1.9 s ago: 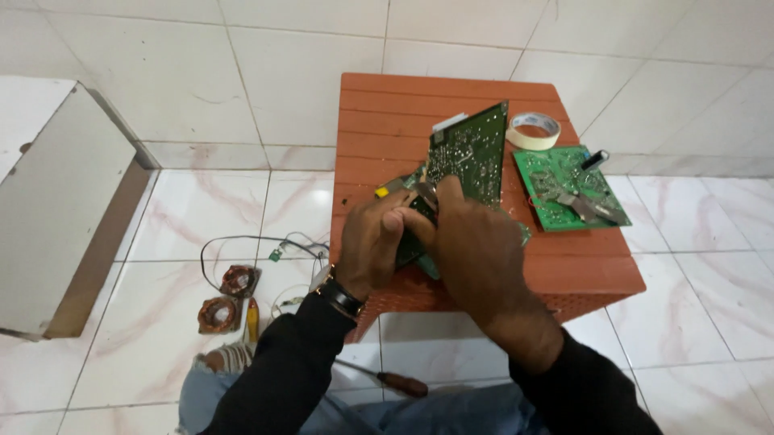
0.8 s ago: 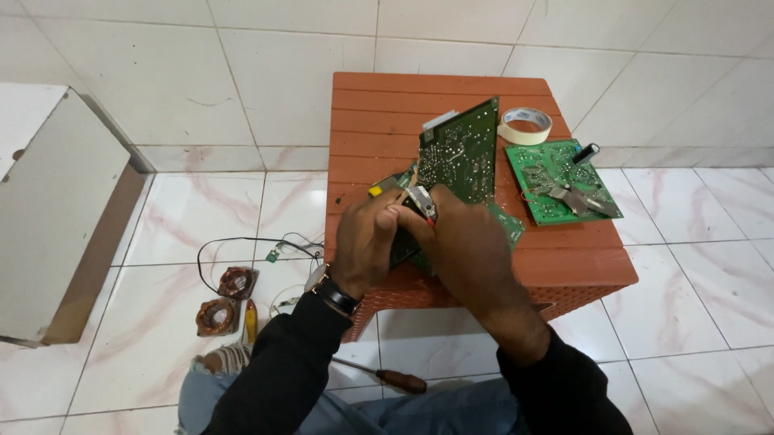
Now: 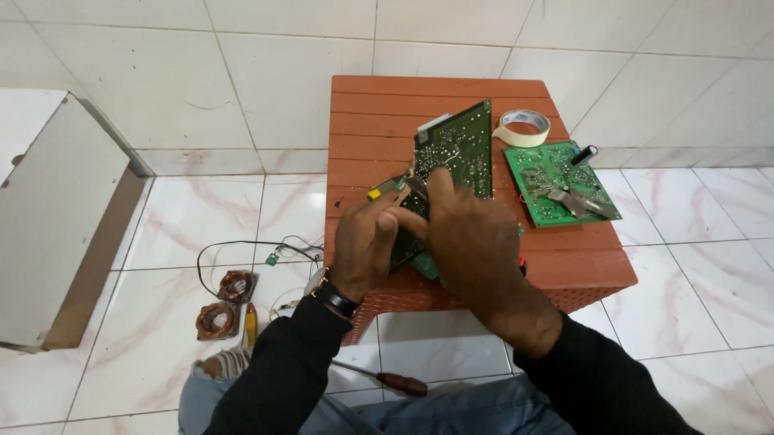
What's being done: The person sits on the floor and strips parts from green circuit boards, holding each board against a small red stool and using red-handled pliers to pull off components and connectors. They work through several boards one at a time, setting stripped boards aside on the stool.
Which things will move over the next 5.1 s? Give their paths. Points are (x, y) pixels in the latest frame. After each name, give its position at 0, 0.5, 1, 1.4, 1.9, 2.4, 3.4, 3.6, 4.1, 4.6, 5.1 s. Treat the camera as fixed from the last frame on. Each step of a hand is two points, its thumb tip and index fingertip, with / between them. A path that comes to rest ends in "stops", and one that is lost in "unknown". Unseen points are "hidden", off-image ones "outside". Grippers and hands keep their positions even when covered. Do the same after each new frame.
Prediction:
broken green and brown circuit board: (447, 160) (444, 164) (438, 174) (431, 179) (432, 179) (427, 177) (414, 171) stops
red-handled pliers: (422, 193) (415, 203) (451, 209) (492, 224) (519, 249) (539, 271) stops
left hand: (388, 217)/(422, 239) (388, 207)/(405, 231) (372, 180)/(410, 211) (388, 181)/(409, 194) (393, 189)/(404, 200) (383, 188)/(393, 197) (367, 179)/(379, 182) (377, 179)/(389, 185) (376, 183)/(390, 195) (372, 185)/(390, 194) (365, 184)/(385, 175)
right hand: (390, 211)/(444, 203) (391, 213)/(438, 219) (409, 207)/(450, 216) (456, 225)/(488, 232) (491, 230)/(495, 233) (534, 219)/(520, 229) (533, 223)/(524, 230) stops

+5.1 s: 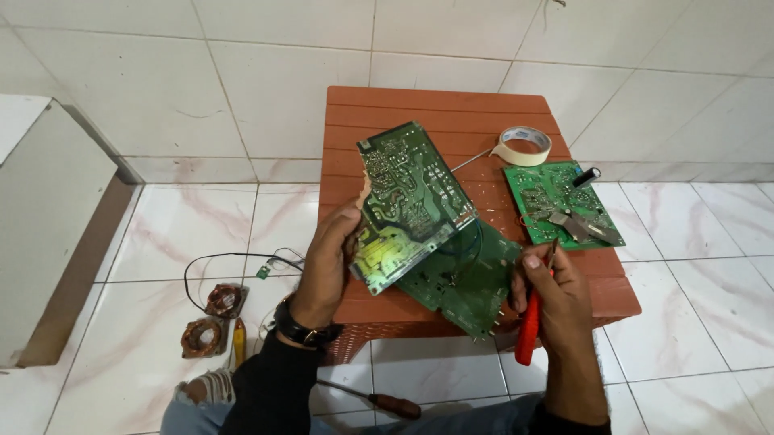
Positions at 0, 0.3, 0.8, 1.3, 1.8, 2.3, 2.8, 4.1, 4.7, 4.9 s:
broken green and brown circuit board: (410, 205) (407, 205) (425, 215) (464, 200) (486, 183) (467, 189) (419, 185) (450, 190) (441, 186) (438, 187)
red-handled pliers: (532, 309) (530, 307) (485, 305) (563, 261) (555, 254) (527, 245) (505, 257) stops
left hand: (357, 214)/(378, 204) (364, 211)/(384, 182) (366, 236)/(404, 189) (386, 217)/(395, 197) (413, 230)/(375, 169) (398, 222)/(399, 227) (392, 214)/(397, 222) (397, 235)/(404, 229) (393, 229)/(399, 223) (395, 228)/(401, 222)
right hand: (530, 257)/(524, 259) (528, 256)/(521, 260) (446, 304)/(458, 253) (537, 222)/(561, 234) (584, 195)/(585, 199) (549, 186)/(529, 187) (490, 216)/(494, 195) (486, 216)/(486, 200) stops

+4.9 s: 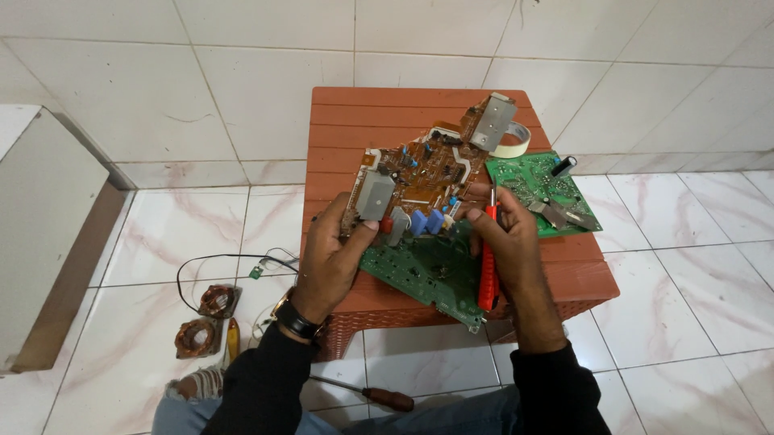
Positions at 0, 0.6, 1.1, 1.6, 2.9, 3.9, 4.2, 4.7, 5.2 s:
broken green and brown circuit board: (423, 179) (418, 178) (429, 180) (431, 184) (390, 184) (385, 191) (385, 187) (388, 187) (407, 185)
red-handled pliers: (489, 251) (490, 253) (481, 257) (482, 253) (520, 240) (537, 230) stops
left hand: (380, 221)/(386, 216) (374, 213)/(384, 215) (375, 217)/(380, 225) (388, 233)/(389, 220) (383, 208)/(378, 215) (376, 210)/(371, 211) (374, 212)/(372, 208) (387, 224)/(376, 215) (393, 235)/(385, 222)
right hand: (472, 213)/(474, 186) (473, 217)/(475, 185) (452, 224)/(458, 203) (455, 220)/(464, 207) (510, 200)/(515, 180) (532, 223)/(538, 198) (549, 219)/(540, 200) (544, 220)/(534, 204) (545, 223)/(533, 207)

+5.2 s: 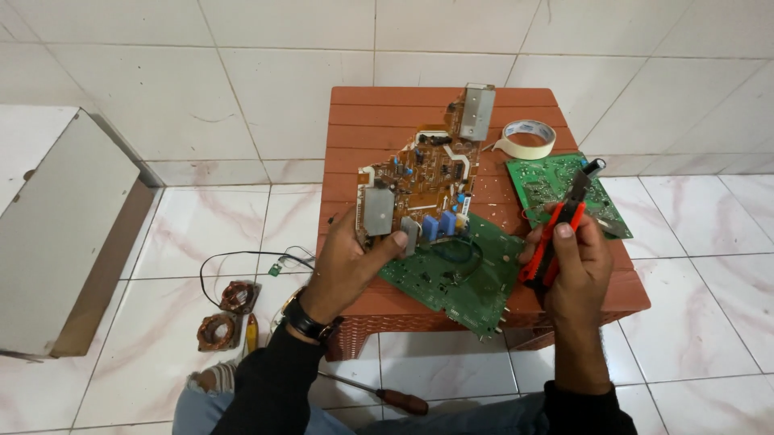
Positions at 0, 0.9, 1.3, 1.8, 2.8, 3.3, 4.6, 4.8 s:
broken green and brown circuit board: (421, 185) (404, 185) (401, 187) (400, 187) (396, 189) (397, 187) (389, 173) (389, 171)
red-handled pliers: (558, 231) (556, 230) (553, 231) (552, 231) (551, 231) (551, 229) (493, 198) (486, 196)
left hand: (405, 236)/(398, 222) (392, 222)/(401, 214) (396, 220)/(402, 210) (394, 216)/(394, 213) (402, 214)/(397, 206) (406, 219)/(393, 212) (389, 202)/(389, 202) (392, 203)/(392, 200)
right hand: (565, 226)/(552, 208) (565, 223)/(549, 209) (562, 224)/(548, 209) (562, 223)/(548, 209) (558, 222)/(544, 208) (558, 221)/(544, 208) (485, 212)/(497, 198) (481, 204)/(499, 204)

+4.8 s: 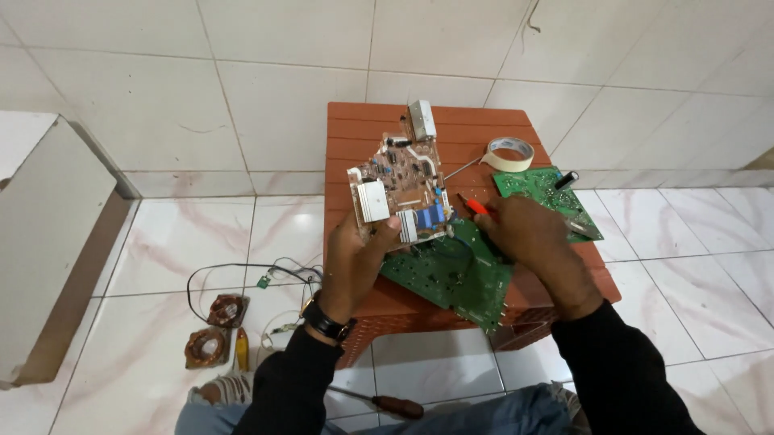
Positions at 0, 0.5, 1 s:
red-handled pliers: (483, 211) (498, 228) hidden
long screwdriver with black and yellow handle: (456, 172) (484, 162) (463, 124)
right hand: (478, 219)/(492, 220) (432, 195)/(431, 188) (433, 168)/(443, 168)

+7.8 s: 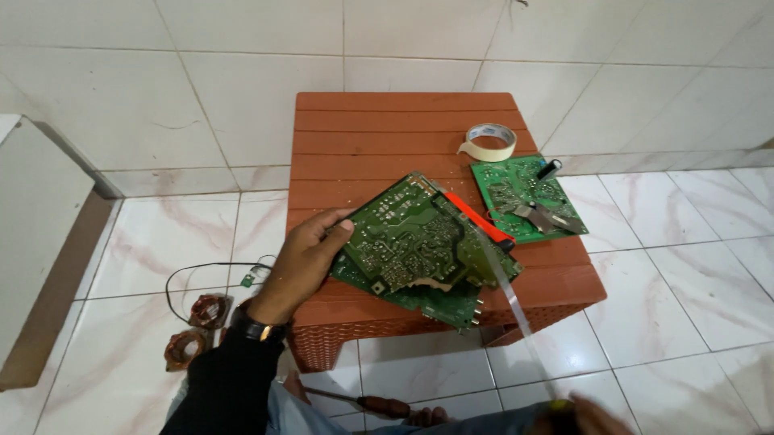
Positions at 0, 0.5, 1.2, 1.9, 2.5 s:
red-handled pliers: (476, 219) (476, 219) (476, 219) (454, 197) (492, 169)
long screwdriver with black and yellow handle: (522, 324) (537, 197) (479, 184) (463, 192) (463, 192)
left hand: (349, 226)/(361, 213) (355, 219)/(364, 207) (353, 218)/(366, 209) (353, 220)/(366, 210) (369, 226)/(362, 196)
right hand: (591, 417)/(586, 389) (558, 240)/(543, 201) (504, 220)/(492, 192) (469, 214)/(472, 214) (491, 191)/(504, 184)

